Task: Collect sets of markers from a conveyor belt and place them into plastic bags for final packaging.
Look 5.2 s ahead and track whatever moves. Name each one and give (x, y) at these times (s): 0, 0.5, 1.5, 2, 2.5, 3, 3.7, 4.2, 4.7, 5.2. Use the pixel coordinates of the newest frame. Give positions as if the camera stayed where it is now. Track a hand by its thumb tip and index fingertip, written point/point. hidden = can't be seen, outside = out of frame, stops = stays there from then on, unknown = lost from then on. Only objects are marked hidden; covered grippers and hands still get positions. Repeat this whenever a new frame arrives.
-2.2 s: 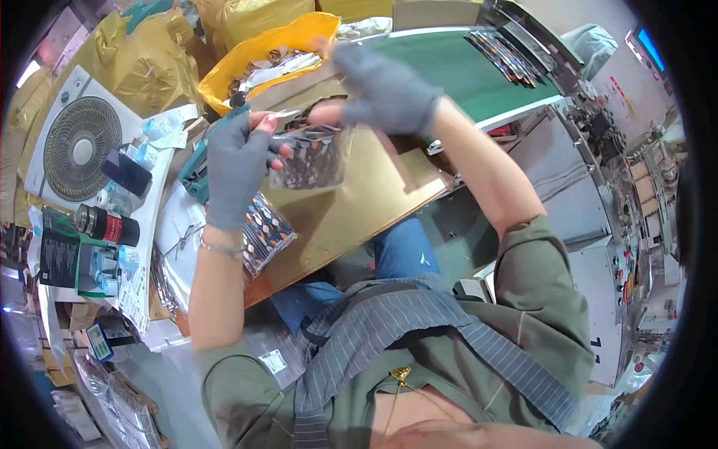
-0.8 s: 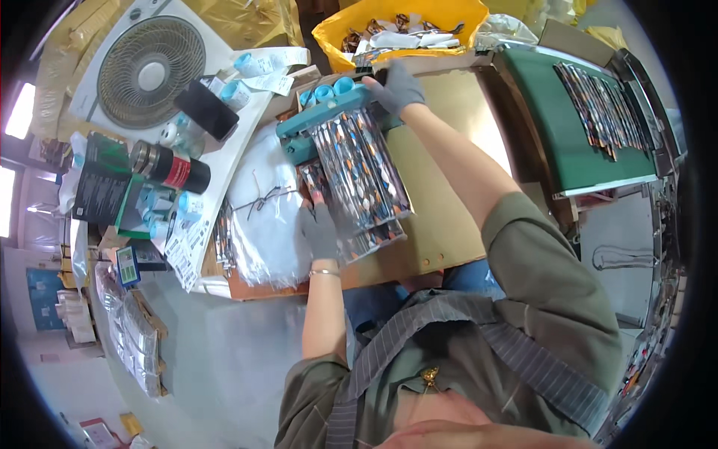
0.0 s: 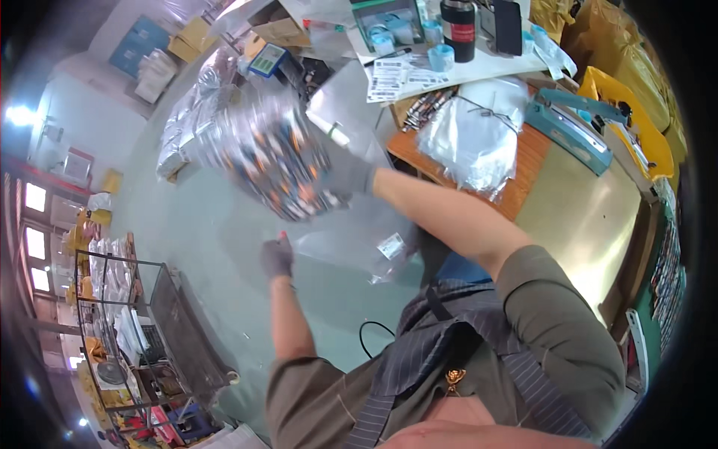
large translucent plastic sack: (353, 230) (359, 220) (424, 220) stops
small clear plastic bag: hidden hidden (554, 177) (609, 196) (574, 172) (584, 180) (576, 179) (579, 181) (597, 176) (580, 230)
bundle of patterned markers: hidden (630, 239) (630, 239) (627, 232) (601, 214) (610, 223) (625, 229) (598, 218) (616, 215) (577, 295)
left hand: (289, 233)/(282, 248) (255, 240)/(274, 248) (540, 169)/(541, 178) (596, 169)/(597, 158) (588, 209)/(582, 182) (593, 216)/(590, 187) (592, 213)/(586, 185) (607, 186)/(603, 197) (598, 241)/(608, 200) (592, 227)/(591, 220)
right hand: (305, 193)/(301, 143) (400, 177)/(383, 162) (574, 227)/(562, 222) (620, 210)/(634, 210) (650, 238)/(658, 233) unknown

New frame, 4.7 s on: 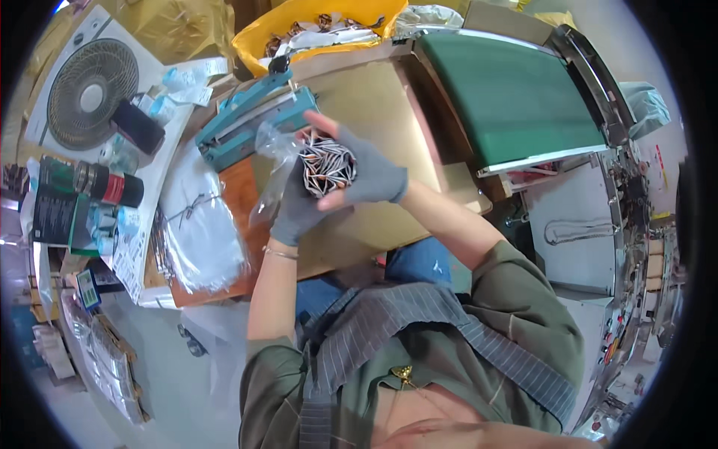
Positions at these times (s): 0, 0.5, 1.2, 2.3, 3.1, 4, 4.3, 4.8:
small clear plastic bag: (274, 166) (283, 276) (350, 277) (301, 192) (269, 161) (278, 182) stops
bundle of patterned markers: (328, 166) (354, 308) (351, 277) (301, 197) (269, 161) (278, 183) stops
left hand: (346, 200)/(319, 153) (296, 236)/(306, 211) (316, 199)/(306, 203) (300, 185)/(300, 168) (264, 152)/(263, 147) (146, 111)/(107, 139) (203, 200)/(190, 196) (201, 212)/(217, 223)
right hand: (326, 205)/(312, 121) (326, 233)/(303, 232) (368, 205)/(373, 195) (295, 94)/(308, 95) (285, 83)/(289, 82) (349, 219)/(359, 182) (350, 216)/(362, 180) (318, 208)/(315, 186)

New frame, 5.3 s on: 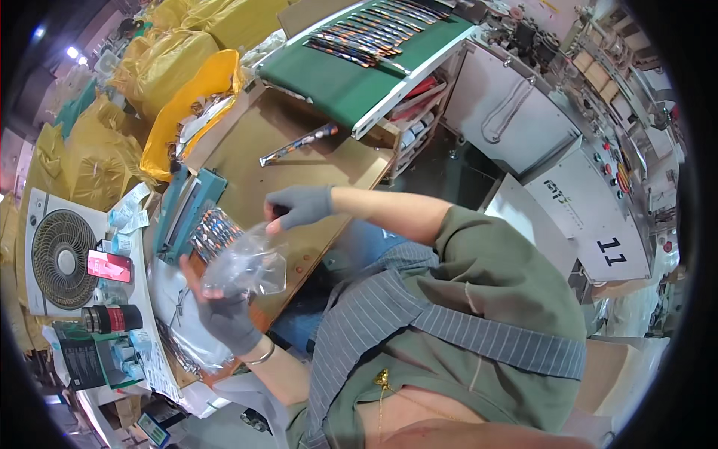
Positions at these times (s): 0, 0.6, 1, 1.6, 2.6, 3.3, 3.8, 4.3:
small clear plastic bag: (247, 267) (237, 234) (230, 220) hidden (224, 218) (226, 213) (252, 166) (277, 123)
bundle of patterned markers: hidden hidden hidden (290, 129) (290, 129) (290, 129) (290, 129) (322, 105)
left hand: (203, 290)/(191, 265) (266, 199)/(245, 205) (258, 197)/(235, 200) (265, 182)/(240, 184) (262, 186)/(241, 189) (264, 175)/(246, 181) (287, 136)/(264, 140) (312, 106)/(291, 111)
right hand: (275, 230)/(280, 217) (308, 235)/(299, 207) (326, 233)/(308, 212) unknown

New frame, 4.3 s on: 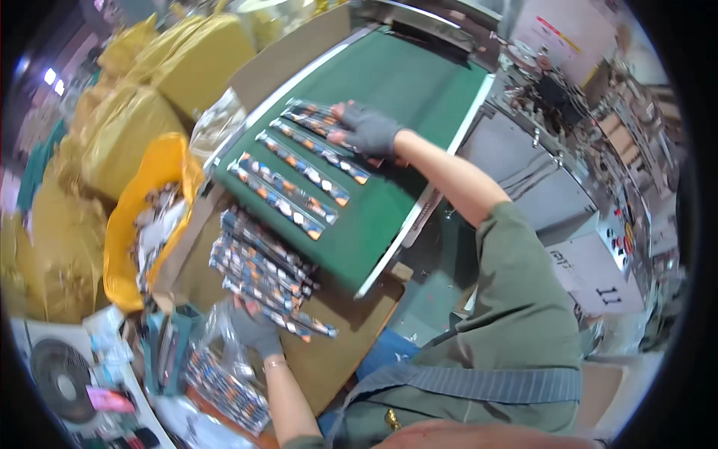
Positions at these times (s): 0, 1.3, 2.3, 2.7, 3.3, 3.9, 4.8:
small clear plastic bag: (224, 335) (221, 374) outside (293, 421) (234, 384) (228, 434) (226, 367)
bundle of patterned markers: (264, 273) (230, 334) (314, 431) (305, 411) (231, 366) (226, 415) (230, 361)
left hand: (249, 302)/(235, 296) (217, 343)/(210, 329) (251, 448)/(244, 444) (324, 442)/(318, 444) (201, 392)/(202, 382) (201, 438)/(204, 428) (202, 361)/(202, 356)
right hand: (334, 138)/(337, 107) (209, 341)/(212, 327) (244, 434)/(233, 420) (318, 410)/(319, 400) (220, 359)/(217, 350) (223, 428)/(194, 410) (165, 308)/(171, 302)

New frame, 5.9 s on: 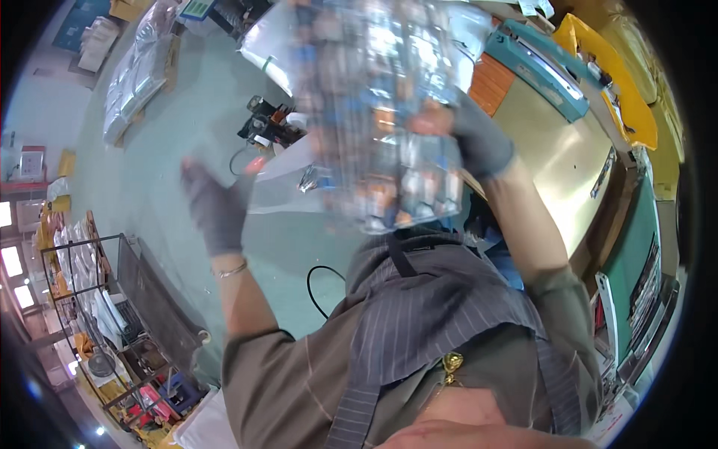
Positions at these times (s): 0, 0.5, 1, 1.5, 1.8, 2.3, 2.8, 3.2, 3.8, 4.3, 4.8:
large translucent plastic sack: (286, 185) (320, 174) (315, 159) (433, 180) stops
small clear plastic bag: hidden hidden hidden (417, 75) (489, 123) (540, 192) (566, 122) (574, 165) (559, 137) (556, 136) (576, 154)
bundle of patterned markers: hidden hidden hidden hidden (622, 218) (622, 218) (622, 218) (628, 225) (611, 212) (609, 209) (623, 228)
left hand: (263, 165)/(235, 162) (234, 219)/(246, 223) (205, 181)/(196, 187) (420, 67)/(414, 69) (486, 111)/(478, 122) (556, 142)/(566, 141) (582, 165)/(580, 146) (578, 207)/(579, 192) (581, 172)/(575, 159) (578, 168)/(570, 155) (587, 188)/(580, 172)
right hand: (420, 127)/(395, 101) (350, 154)/(350, 142) (424, 107)/(427, 66) (527, 205)/(545, 196) (526, 192)/(532, 185) (552, 218)/(550, 214) (651, 276)/(652, 275) (657, 243)/(658, 238) (631, 297)/(645, 300) (643, 291)/(648, 304) (648, 287)/(646, 289)

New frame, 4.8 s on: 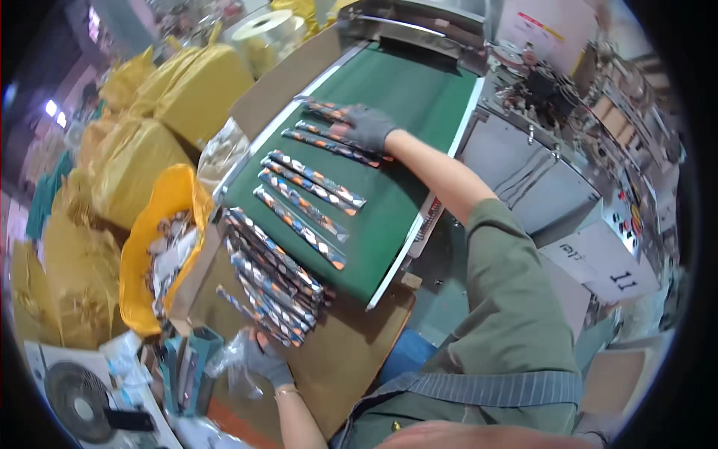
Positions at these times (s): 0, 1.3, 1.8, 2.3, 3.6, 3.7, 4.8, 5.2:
small clear plastic bag: (236, 365) (209, 402) (271, 439) (335, 416) (248, 446) (253, 437) (236, 386) (249, 413)
bundle of patterned markers: (273, 281) (230, 418) outside (337, 435) outside (255, 446) (235, 387) (249, 413)
left hand: (259, 335)/(252, 330) (266, 398)/(237, 380) (256, 442)/(256, 430) outside outside/(213, 443) (241, 445)/(220, 431) (222, 391)/(225, 382) (243, 444)/(239, 444)
right hand: (336, 133)/(345, 119) (244, 428)/(199, 378) (280, 435)/(266, 427) (365, 417)/(354, 414) (213, 424)/(219, 415) (211, 412)/(215, 403) (175, 321)/(181, 308) (281, 401)/(264, 387)

